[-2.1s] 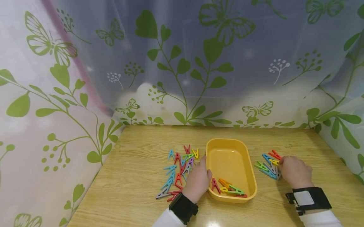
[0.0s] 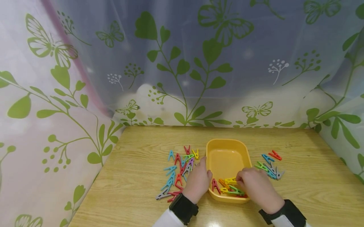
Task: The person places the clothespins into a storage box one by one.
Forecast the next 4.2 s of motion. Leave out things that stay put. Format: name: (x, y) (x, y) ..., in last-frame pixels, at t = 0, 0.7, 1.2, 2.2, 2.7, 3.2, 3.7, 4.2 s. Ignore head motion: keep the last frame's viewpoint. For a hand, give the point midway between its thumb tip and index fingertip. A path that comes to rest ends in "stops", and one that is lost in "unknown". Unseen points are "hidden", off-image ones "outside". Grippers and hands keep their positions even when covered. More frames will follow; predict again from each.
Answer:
grey clothespin: (279, 173) (279, 173) (279, 173) (279, 173) (279, 173) (279, 173) (280, 170) (265, 159)
right hand: (234, 180) (233, 180) (240, 168) (276, 163) (281, 166) (280, 168) (283, 165) (266, 157)

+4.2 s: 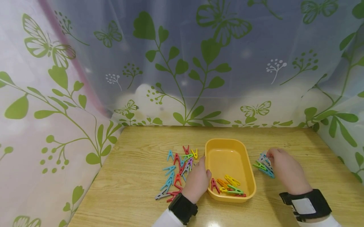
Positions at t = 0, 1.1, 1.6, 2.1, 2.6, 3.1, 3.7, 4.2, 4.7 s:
grey clothespin: (264, 158) (229, 186) stops
green clothespin: (260, 166) (260, 166) (260, 166) (260, 166) (260, 166) (260, 166) (258, 166) (256, 166) (246, 156)
right hand: (265, 156) (230, 181) (230, 182) (236, 169) (255, 158) (253, 162) (254, 165) (254, 164) (244, 158)

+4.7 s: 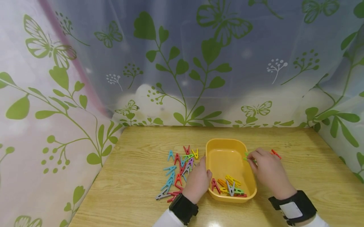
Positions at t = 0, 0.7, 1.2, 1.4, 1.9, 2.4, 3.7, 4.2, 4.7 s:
green clothespin: (246, 156) (235, 183) (236, 187) (236, 187) (239, 189) stops
teal clothespin: (268, 173) (268, 173) (268, 173) (268, 173) (268, 173) (268, 173) hidden hidden (248, 169)
right hand: (245, 159) (235, 180) (236, 184) (235, 184) (240, 168) (256, 158) (257, 169) (255, 160) (238, 167)

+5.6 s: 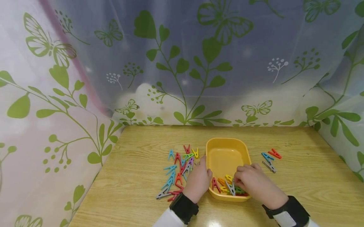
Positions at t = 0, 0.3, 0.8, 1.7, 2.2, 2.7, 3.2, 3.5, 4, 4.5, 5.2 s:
grey clothespin: (270, 166) (270, 166) (270, 166) (270, 166) (270, 166) (265, 164) (265, 164) (265, 164) (261, 157) (244, 163) (227, 182)
right hand: (232, 182) (233, 183) (232, 182) (255, 158) (261, 161) (262, 162) (263, 164) (264, 163) (259, 158) (243, 165) (227, 183)

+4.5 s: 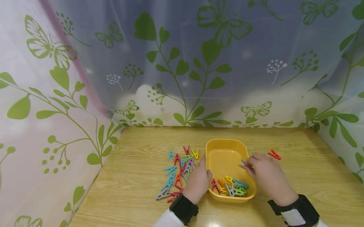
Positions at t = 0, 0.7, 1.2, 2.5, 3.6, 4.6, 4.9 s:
grey clothespin: (243, 164) (227, 183) (225, 186) (222, 189) stops
right hand: (243, 166) (227, 184) (225, 187) (225, 184) (265, 156) (267, 162) (269, 162)

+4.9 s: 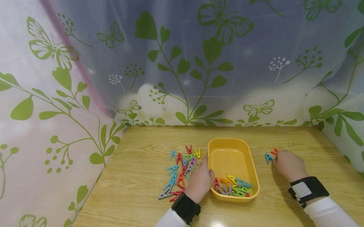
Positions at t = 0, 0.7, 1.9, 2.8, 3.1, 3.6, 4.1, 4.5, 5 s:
blue clothespin: (268, 158) (251, 152) (221, 184) stops
right hand: (272, 161) (256, 155) (227, 182) (231, 173) (242, 158) (263, 148) (268, 150) stops

